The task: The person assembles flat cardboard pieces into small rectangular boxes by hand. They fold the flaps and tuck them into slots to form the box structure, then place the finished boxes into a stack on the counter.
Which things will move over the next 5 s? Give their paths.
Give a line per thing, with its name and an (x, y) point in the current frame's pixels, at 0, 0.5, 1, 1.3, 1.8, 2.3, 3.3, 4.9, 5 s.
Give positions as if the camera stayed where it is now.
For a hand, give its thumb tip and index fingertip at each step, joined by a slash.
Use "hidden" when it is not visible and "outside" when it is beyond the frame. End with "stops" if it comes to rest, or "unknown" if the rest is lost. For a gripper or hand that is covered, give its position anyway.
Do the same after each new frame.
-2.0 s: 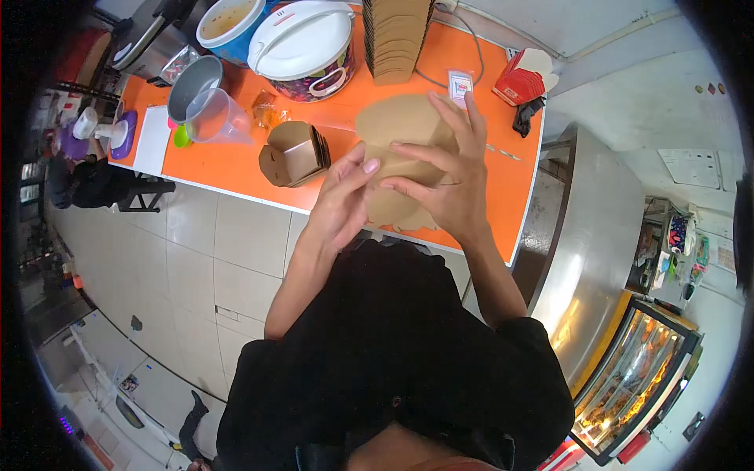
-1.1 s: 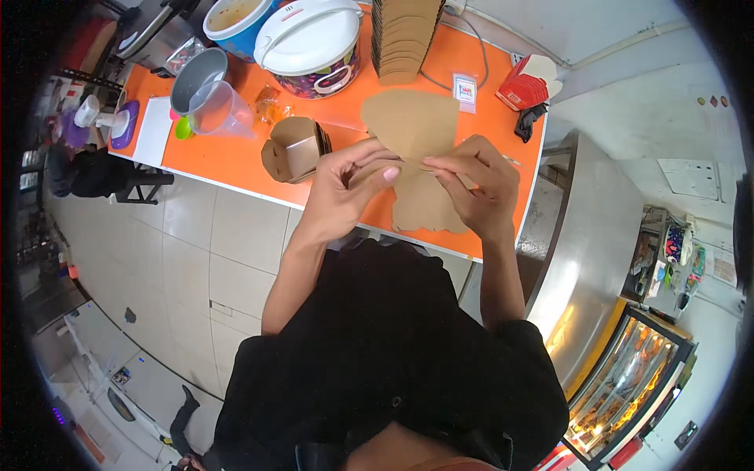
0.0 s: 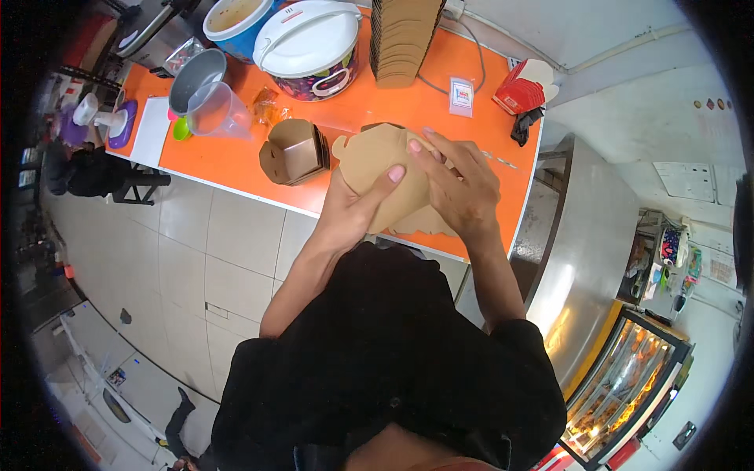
brown cardboard takeout box: (385, 173) (383, 166) (387, 158) (376, 154) (372, 145) (376, 137) (298, 173) (264, 141) (264, 141)
left hand: (400, 166)/(402, 145) (396, 177)/(397, 158) (393, 186)/(399, 156) (374, 146)/(380, 138) (381, 155)/(383, 144) (380, 154)/(390, 141) (357, 194)/(331, 151) (297, 168)/(260, 128) (296, 167)/(259, 128)
right hand: (434, 157)/(410, 147) (425, 169)/(422, 151) (403, 164)/(428, 154) (376, 214)/(376, 172) (395, 188)/(396, 176) (399, 160)/(416, 166) (332, 207)/(339, 123) (302, 166)/(303, 120) (301, 166)/(303, 119)

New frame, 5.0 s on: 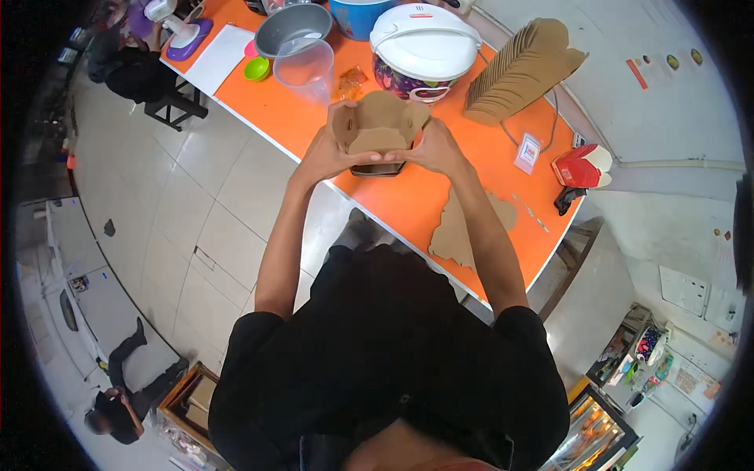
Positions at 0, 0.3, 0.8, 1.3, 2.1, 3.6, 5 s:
brown cardboard takeout box: (381, 126) (379, 124) (383, 135) (381, 142) (379, 146) (398, 140) (398, 140)
brown cardboard takeout box: (468, 224) (468, 224) (468, 224) (468, 224) (468, 224) (479, 186) (469, 202)
left hand: (382, 160)/(356, 106) (380, 155)/(353, 103) (383, 168)/(358, 112) (367, 141)/(352, 119) (350, 147)/(349, 128) (480, 193)/(479, 183) (450, 157)/(483, 182)
right hand: (386, 161)/(400, 117) (381, 158)/(402, 111) (386, 170)/(400, 120) (408, 138)/(406, 110) (402, 143)/(406, 120) (473, 238)/(480, 227) (472, 218)/(494, 196)

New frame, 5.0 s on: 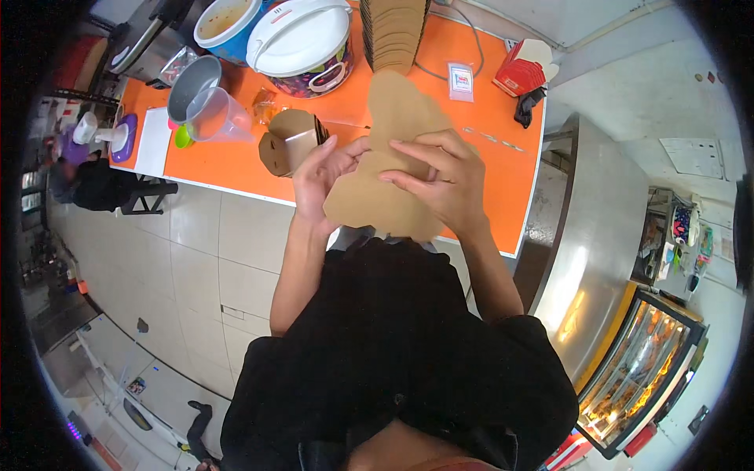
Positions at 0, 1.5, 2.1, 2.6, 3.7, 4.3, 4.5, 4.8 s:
brown cardboard takeout box: (392, 162) (387, 171) (390, 169) (373, 159) (403, 143) (376, 135) (369, 129) (373, 127)
left hand: (331, 134)/(386, 138) (391, 161)/(391, 134) (394, 170)/(390, 134) (377, 181)/(379, 148) (365, 137)/(388, 128) (380, 167)/(388, 145) (387, 169)/(390, 154) (390, 164)/(390, 156)
right hand: (389, 178)/(398, 146) (420, 144)/(409, 128) (420, 140)/(423, 126) (401, 141)/(413, 127) (384, 178)/(390, 139) (393, 172)/(391, 157) (393, 171)/(395, 158) (393, 156)/(404, 151)

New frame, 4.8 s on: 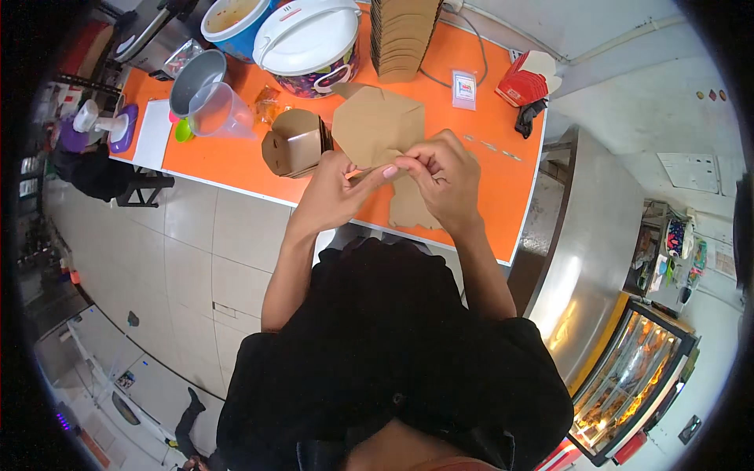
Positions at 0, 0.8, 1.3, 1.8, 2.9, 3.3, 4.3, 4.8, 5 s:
brown cardboard takeout box: (379, 132) (372, 133) (367, 141) (400, 138) (399, 143) (392, 138) (381, 178) stops
left hand: (394, 170)/(395, 162) (390, 169)/(394, 148) (389, 180)/(383, 141) (392, 201)/(395, 171) (358, 148)/(377, 137) (365, 152)/(377, 155) (383, 165)/(389, 147) (387, 165)/(390, 147) (388, 161)/(390, 142)
right hand: (397, 161)/(408, 157) (393, 155)/(411, 146) (395, 173)/(428, 117) (424, 124)/(452, 99) (384, 177)/(389, 146) (398, 178)/(394, 160) (428, 162)/(400, 153) (418, 162)/(394, 149) (418, 162)/(394, 147)

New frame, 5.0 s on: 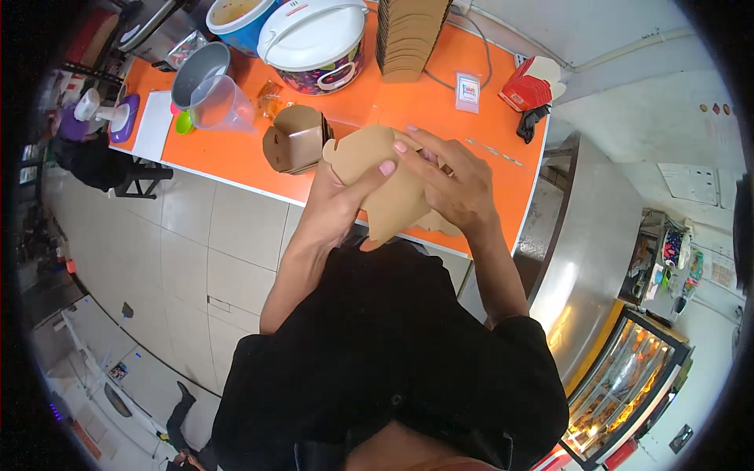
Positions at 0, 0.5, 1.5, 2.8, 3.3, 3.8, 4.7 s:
brown cardboard takeout box: (382, 177) (372, 167) (384, 146) (384, 131) (377, 146) (373, 131) (364, 140)
left hand: (390, 161)/(393, 142) (389, 163)/(384, 136) (366, 138)/(381, 147) (401, 174)/(400, 160) (398, 183)/(401, 166) (378, 159)/(385, 149) (365, 143)/(375, 136)
right hand: (420, 163)/(397, 147) (422, 165)/(406, 153) (387, 196)/(389, 157) (404, 159)/(420, 163) (402, 167)/(421, 163) (389, 170)/(398, 162) (384, 170)/(400, 161)

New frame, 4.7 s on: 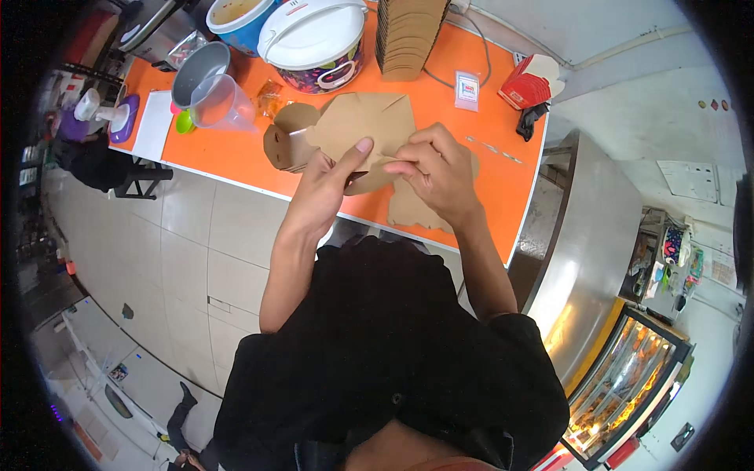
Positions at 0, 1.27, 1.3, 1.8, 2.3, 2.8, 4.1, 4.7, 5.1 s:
brown cardboard takeout box: (365, 137) (368, 145) (371, 147) (369, 152) (289, 116) (304, 121) (303, 126) (295, 133) (298, 133)
left hand: (366, 139)/(376, 133) (396, 178)/(396, 153) (398, 180)/(397, 151) (355, 235)/(292, 120) (297, 160)/(240, 97) (310, 159)/(270, 111) (304, 175)/(266, 115) (305, 173)/(271, 118) (307, 164)/(273, 131)
right hand: (385, 166)/(400, 157) (394, 181)/(420, 121) (390, 185)/(420, 114) (387, 200)/(399, 105) (313, 162)/(299, 81) (324, 149)/(317, 89) (326, 139)/(310, 95) (321, 152)/(304, 95) (310, 127)/(306, 101)

